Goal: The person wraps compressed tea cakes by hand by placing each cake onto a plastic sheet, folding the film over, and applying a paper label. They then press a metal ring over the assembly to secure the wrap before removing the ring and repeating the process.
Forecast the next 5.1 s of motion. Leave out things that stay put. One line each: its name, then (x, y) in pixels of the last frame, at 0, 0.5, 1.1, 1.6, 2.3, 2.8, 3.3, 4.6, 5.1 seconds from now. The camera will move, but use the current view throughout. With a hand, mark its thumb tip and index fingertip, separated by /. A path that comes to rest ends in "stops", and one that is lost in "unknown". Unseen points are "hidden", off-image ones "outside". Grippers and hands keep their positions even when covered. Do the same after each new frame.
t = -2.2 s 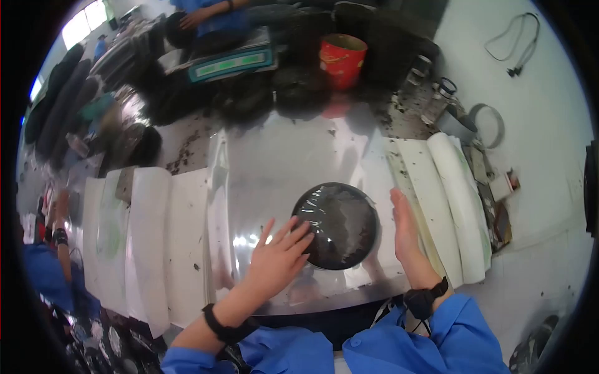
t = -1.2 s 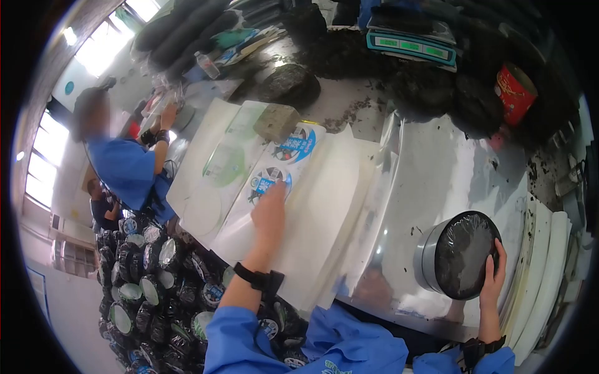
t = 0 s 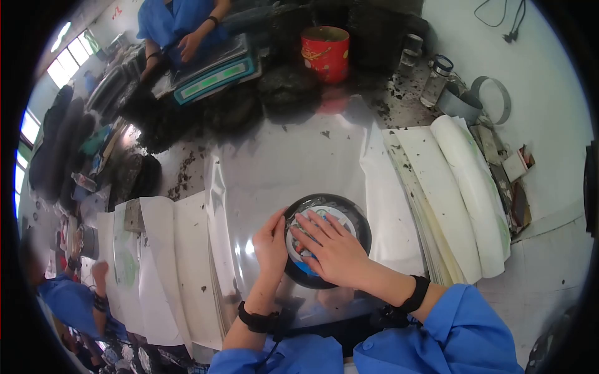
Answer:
grey metal ring: (327, 242) (297, 286) (292, 281) (296, 300) (302, 208) stops
clear plastic wrapping sheet: (295, 196) (295, 196) (295, 196) (299, 212) stops
dark round pressed cake: (290, 91) (290, 91) (290, 91) (290, 91) (290, 91) (285, 88) (300, 172) (304, 228) (307, 228)
left hand: (281, 220)/(283, 208) (249, 261)/(251, 250) (256, 290)/(255, 286) (258, 267)/(257, 265) (267, 310)/(266, 297) (218, 249)/(203, 226) (261, 234)/(207, 169) (320, 238)/(306, 204) (281, 213)/(276, 187)
right hand: (306, 258)/(296, 228) (370, 228)/(379, 221) (261, 289)/(252, 261) (348, 332)/(350, 321) (362, 306)/(351, 281) (288, 102)/(281, 82) (342, 194)/(319, 181) (320, 206)/(318, 180) (302, 99)/(327, 98)

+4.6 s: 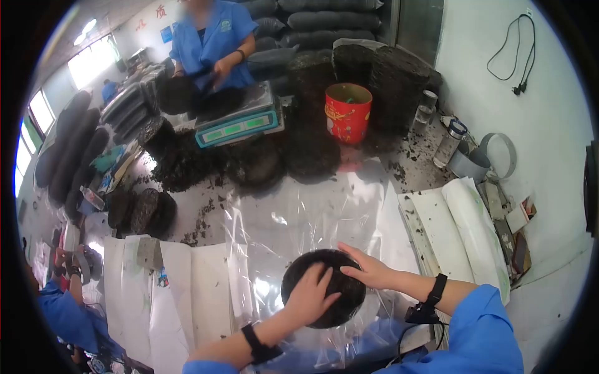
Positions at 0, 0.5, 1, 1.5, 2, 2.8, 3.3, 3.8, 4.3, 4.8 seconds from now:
clear plastic wrapping sheet: (314, 266) (314, 266) (314, 266) (314, 266) (314, 266) (314, 266) (314, 266) (314, 266) (314, 266) (328, 268)
dark round pressed cake: (324, 288) (326, 288) (324, 314) hidden hidden hidden hidden hidden hidden hidden
dark round pressed cake: (312, 156) (309, 157) (322, 265) (324, 287) (371, 240) (323, 291) (324, 288) (322, 288) (323, 289) (326, 292)
left hand: (339, 298)/(327, 268) (304, 275)/(300, 250) (286, 267)/(278, 249) (281, 292)/(274, 278) (348, 301)/(336, 266) (336, 310)/(318, 264) (342, 315)/(326, 288) (341, 307)/(329, 272) (341, 308)/(330, 268) (343, 300)/(339, 275)
right hand: (341, 272)/(340, 247) (323, 158)/(346, 159) (360, 250)/(361, 228) (351, 270)/(355, 251) (396, 243)/(382, 240) (343, 287)/(362, 254) (322, 302)/(300, 275) (334, 298)/(313, 273) (426, 262)/(435, 236) (432, 265)/(434, 248)

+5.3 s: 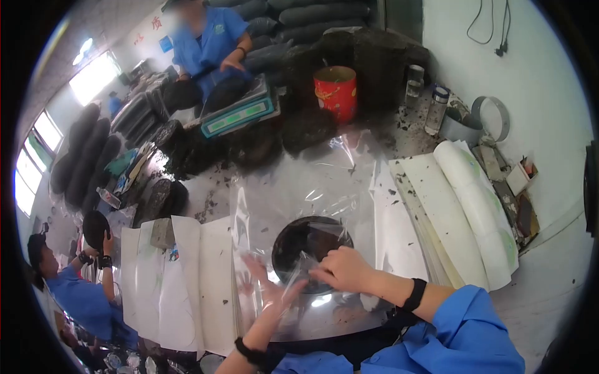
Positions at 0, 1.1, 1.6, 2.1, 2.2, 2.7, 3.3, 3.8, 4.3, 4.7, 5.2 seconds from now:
clear plastic wrapping sheet: (307, 238) (319, 258) (318, 255) (313, 255) (311, 254) (311, 255) (317, 252) stops
round green and white label: hidden hidden hidden (513, 243) (513, 243) (509, 248) (500, 255) (502, 252) (502, 253) (504, 252) (409, 179)
left hand: (304, 278)/(241, 257) (322, 258)/(307, 230) (329, 267)/(316, 230) (327, 265)/(319, 234) (325, 264)/(319, 232) (321, 263)/(318, 232) (326, 262)/(320, 232) (326, 262)/(319, 232) (325, 261)/(319, 232) (326, 262)/(316, 229) (328, 248)/(300, 219)
right hand: (314, 285)/(321, 279) (316, 243)/(312, 237) (324, 263)/(320, 261) (482, 232)/(479, 232) (464, 226)/(455, 216) (485, 272)/(490, 264) (490, 272)/(495, 266) (488, 270)/(489, 265) (487, 275)/(489, 271) (499, 266)/(503, 263) (408, 222)/(415, 194)

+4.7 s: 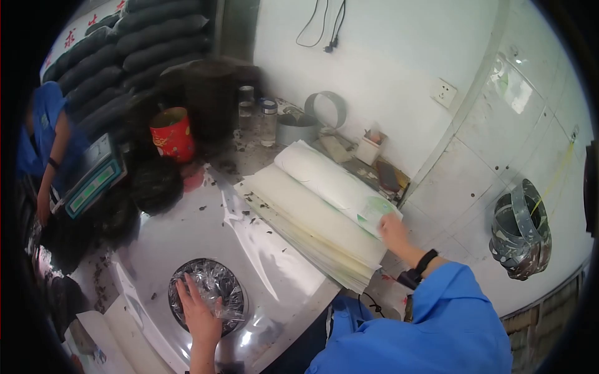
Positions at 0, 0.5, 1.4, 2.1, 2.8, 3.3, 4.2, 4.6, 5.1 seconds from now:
round blue and white label: hidden (97, 350) (97, 350) (97, 350) (97, 350) (97, 350) (96, 341) (97, 341) (217, 328)
clear plastic wrapping sheet: (207, 296) (206, 296) (204, 301) (221, 307) stops
dark round pressed cake: (207, 296) (206, 296) (204, 301) (221, 307) stops
round green and white label: (378, 214) (244, 196) (178, 301) hidden hidden hidden hidden hidden hidden
left hand: (217, 301)/(191, 275) (211, 287)/(175, 272) (181, 326)/(177, 313) (206, 361)/(184, 346) outside unknown
right hand: (382, 226)/(385, 222) (265, 233)/(261, 206) (201, 318)/(178, 296) (268, 302)/(253, 279) (298, 312)/outside unknown

